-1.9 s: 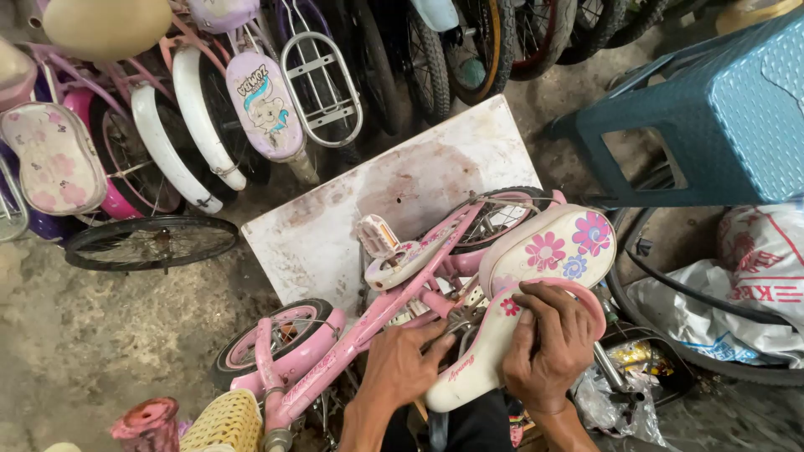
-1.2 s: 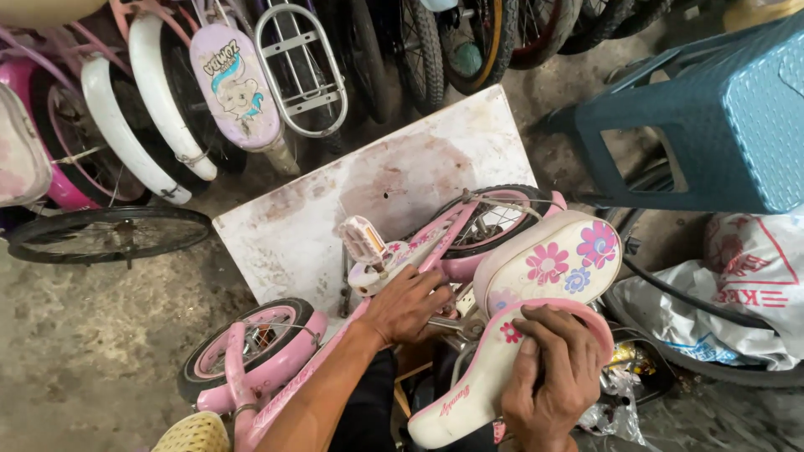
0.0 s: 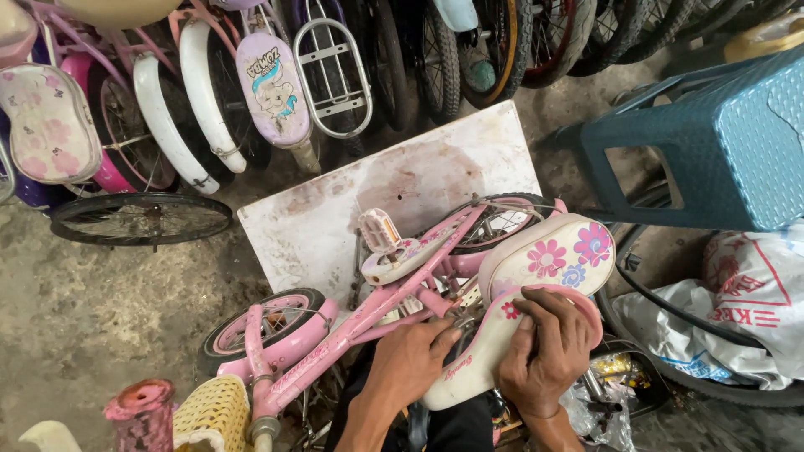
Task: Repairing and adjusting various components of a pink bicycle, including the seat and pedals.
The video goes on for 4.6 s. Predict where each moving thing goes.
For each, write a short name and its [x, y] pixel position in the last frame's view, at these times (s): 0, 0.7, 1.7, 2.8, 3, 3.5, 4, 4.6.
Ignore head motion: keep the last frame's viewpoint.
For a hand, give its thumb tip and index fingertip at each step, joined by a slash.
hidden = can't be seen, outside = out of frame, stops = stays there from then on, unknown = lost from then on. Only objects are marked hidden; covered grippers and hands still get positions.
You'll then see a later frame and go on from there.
pink children's bicycle with white floral seat and yellow basket: [402, 293] [404, 289] [404, 276] [392, 293] [390, 291] [395, 286] stops
steel open-end wrench: [452, 325] [455, 318] [447, 312] [431, 326] [432, 331] [437, 336] [432, 334] [445, 306]
left hand: [456, 334]/[451, 329] [476, 343]/[461, 344] [434, 283]/[439, 273] [425, 327]/[414, 327] [439, 333]/[409, 358] [447, 337]/[415, 363] [447, 332]/[415, 355] [437, 304]/[423, 326]
right hand: [530, 316]/[521, 302] [529, 314]/[521, 298] [523, 314]/[516, 300] [515, 322]/[506, 305] [514, 320]/[506, 304] stops

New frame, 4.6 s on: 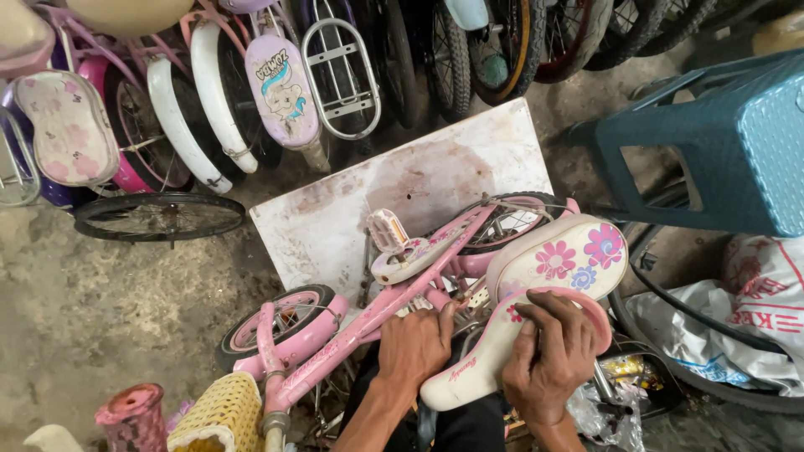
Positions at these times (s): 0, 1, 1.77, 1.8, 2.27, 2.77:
pink children's bicycle with white floral seat and yellow basket: [415, 289] [416, 266] [441, 318] [442, 324] [440, 373] [431, 371]
steel open-end wrench: [457, 309] [452, 313] [454, 305] [455, 308] [445, 310] [412, 255]
left hand: [450, 307]/[435, 328] [446, 293]/[443, 298] [451, 285]/[449, 301] [451, 285]/[449, 301] [443, 289]/[439, 314] [398, 256]/[403, 287]
right hand: [531, 322]/[525, 305] [524, 325]/[518, 315] [530, 328]/[528, 312] [530, 331]/[528, 315] [516, 338]/[515, 324] [478, 326]/[481, 306]

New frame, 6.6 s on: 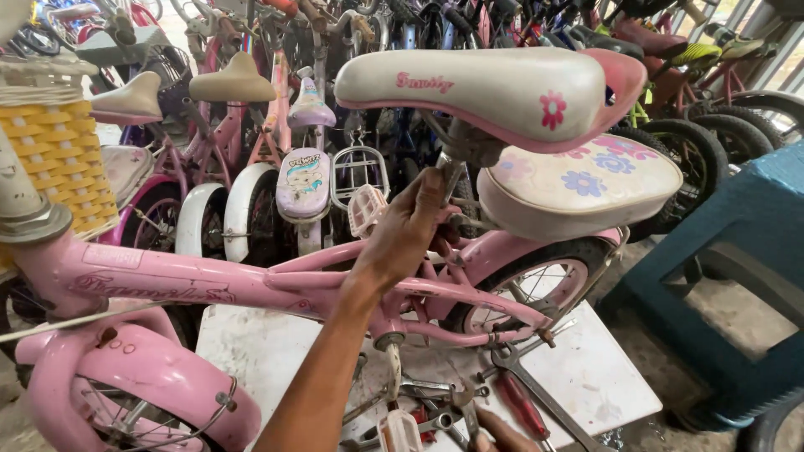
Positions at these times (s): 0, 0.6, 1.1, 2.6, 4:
pink children's bicycle with white floral seat and yellow basket: [377, 282] [370, 279] [368, 282] [361, 283] [379, 252]
steel open-end wrench: [470, 417] [468, 215] [468, 209] [470, 213] hidden
left hand: [435, 177]/[459, 193] [440, 174]/[455, 201] [439, 177]/[459, 201] [464, 192]/[476, 185] [469, 191]/[471, 179]
right hand: [480, 434]/[473, 409] [471, 229]/[440, 220] [473, 225]/[444, 214] [472, 225]/[436, 254] [475, 235]/[431, 261]

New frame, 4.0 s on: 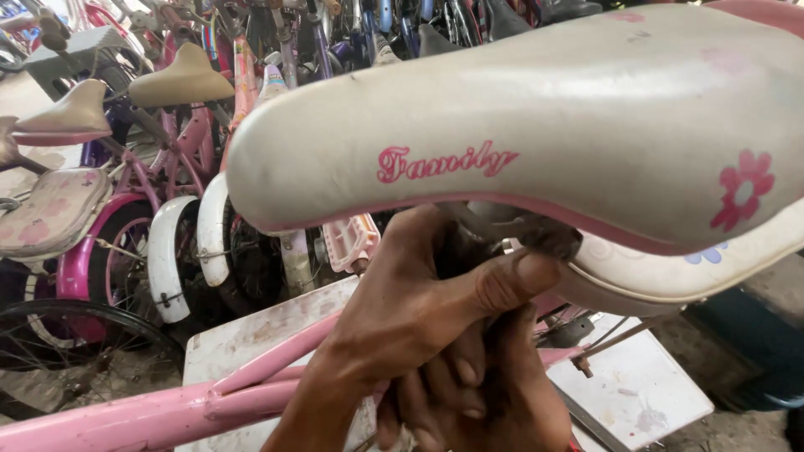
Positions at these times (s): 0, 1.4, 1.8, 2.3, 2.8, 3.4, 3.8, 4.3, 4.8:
pink children's bicycle with white floral seat and yellow basket: [377, 377] [316, 423] [306, 424] [304, 436] [294, 434] [325, 407] [331, 415] [345, 413] [347, 408]
steel open-end wrench: hidden [528, 363] [548, 417] outside outside [451, 376] [424, 318] [479, 363] [470, 389]
left hand: [559, 265]/[543, 222] [487, 341]/[487, 209] [491, 370]/[499, 214] [493, 374]/[504, 248] [471, 398]/[483, 182] [417, 160]/[516, 147] [432, 213]/[517, 140] [432, 175]/[530, 182] [445, 196]/[497, 196]
right hand: [547, 317]/[468, 363] [575, 355]/[480, 425] [603, 438]/outside outside outside/[533, 442] [492, 398]/[461, 329] [508, 345]/[469, 264] [527, 376]/[487, 315] [517, 380]/[503, 285]

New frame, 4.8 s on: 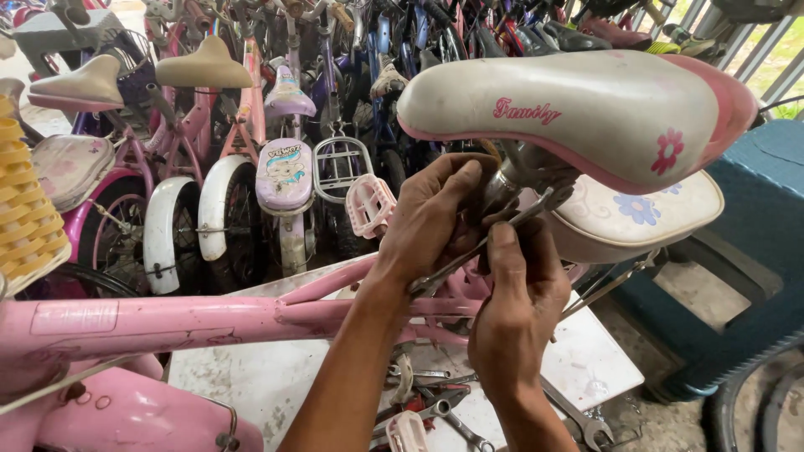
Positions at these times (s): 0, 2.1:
pink children's bicycle with white floral seat and yellow basket: [383, 311] [338, 340]
steel open-end wrench: [484, 245] [462, 242]
right hand: [507, 230]/[499, 200] [507, 206]/[477, 209]

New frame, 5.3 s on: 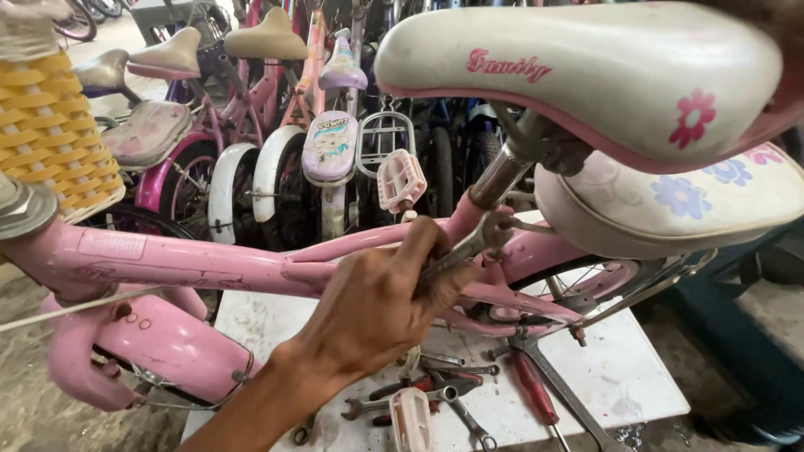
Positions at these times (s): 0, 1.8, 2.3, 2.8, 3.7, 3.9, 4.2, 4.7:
pink children's bicycle with white floral seat and yellow basket: hidden hidden [407, 258] [407, 222] [380, 206] [386, 199] [393, 211] [375, 262]
steel open-end wrench: [455, 256] [494, 162] [502, 146] [473, 151] [504, 175] [511, 173] [518, 169] [523, 178]
left hand: [474, 273]/[441, 249] [499, 194]/[431, 229] [504, 178]/[438, 206] [446, 185]/[449, 180] [488, 203]/[479, 119] [488, 196]/[474, 115] [491, 193]/[462, 143] [492, 219]/[476, 167]

